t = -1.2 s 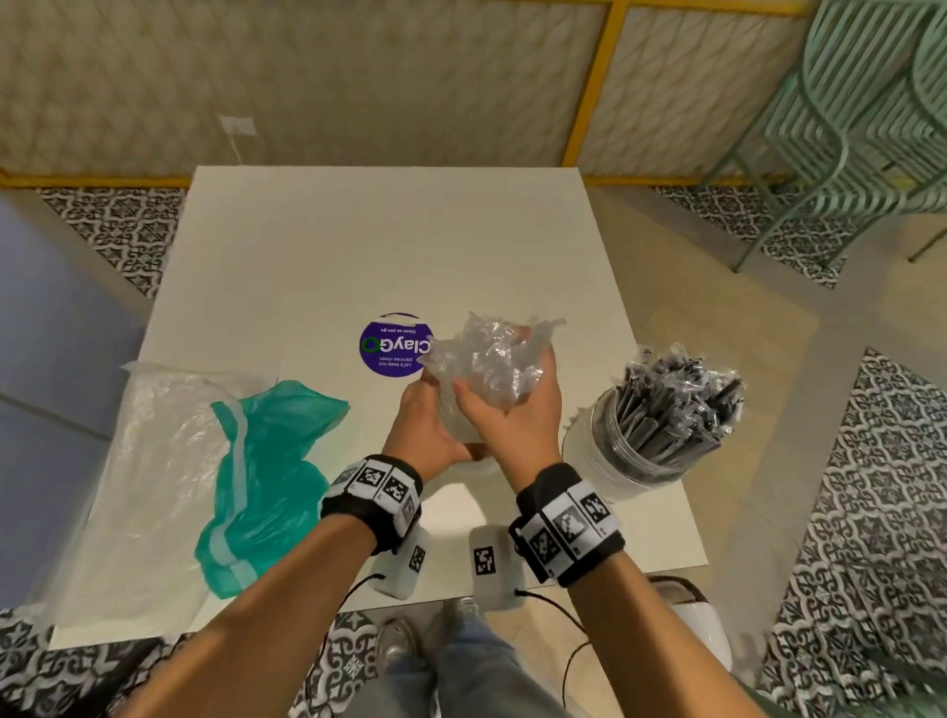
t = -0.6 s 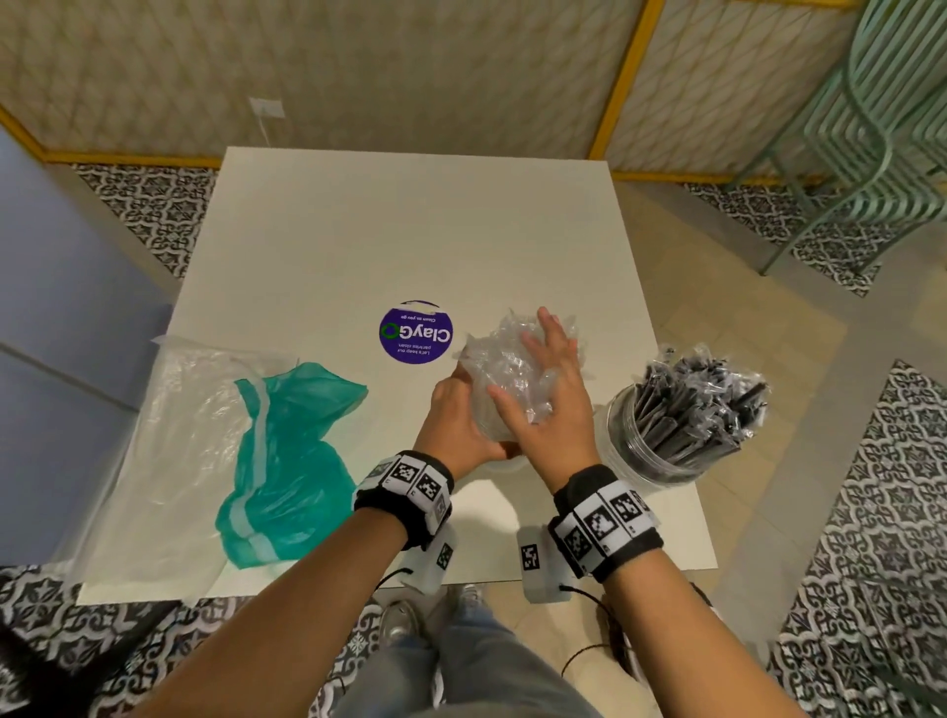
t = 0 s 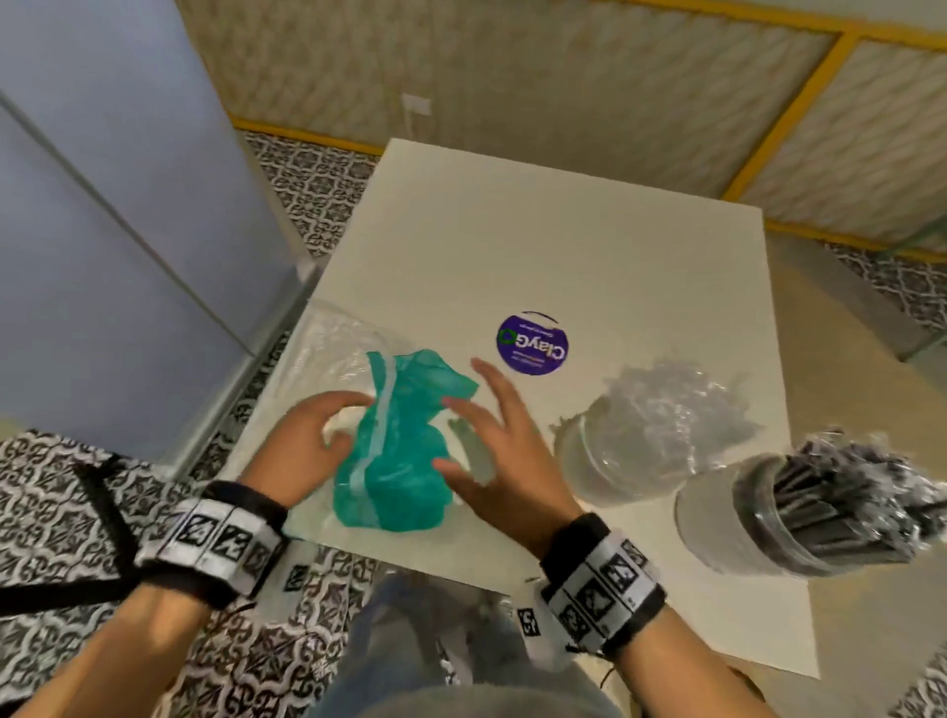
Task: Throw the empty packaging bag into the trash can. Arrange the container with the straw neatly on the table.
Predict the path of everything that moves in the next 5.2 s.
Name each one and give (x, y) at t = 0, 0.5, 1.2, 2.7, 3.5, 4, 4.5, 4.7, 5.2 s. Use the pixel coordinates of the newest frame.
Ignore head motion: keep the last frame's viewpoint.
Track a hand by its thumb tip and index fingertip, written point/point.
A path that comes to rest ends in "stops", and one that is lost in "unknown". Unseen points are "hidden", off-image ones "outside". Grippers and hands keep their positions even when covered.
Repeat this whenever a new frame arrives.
clear jar of clear wrapped straws: (644, 434) (644, 434) (644, 434) (644, 434) (644, 434) (644, 434) (644, 434) (644, 434) (643, 380)
clear jar of black wrapped straws: (806, 511) (806, 511) (806, 511) (806, 511) (806, 511) (806, 511) (806, 511) (806, 511) (742, 412)
teal plastic packaging bag: (400, 441) (417, 379) (396, 443) hidden hidden outside stops
clear plastic packaging bag: (318, 378) (316, 406) (334, 394) hidden hidden hidden hidden hidden hidden
left hand: (344, 438)/(377, 402) (268, 521)/(310, 464) (352, 427)/(346, 416) unknown
right hand: (434, 462)/(444, 393) (409, 414)/(410, 388) (330, 504)/(355, 438) unknown

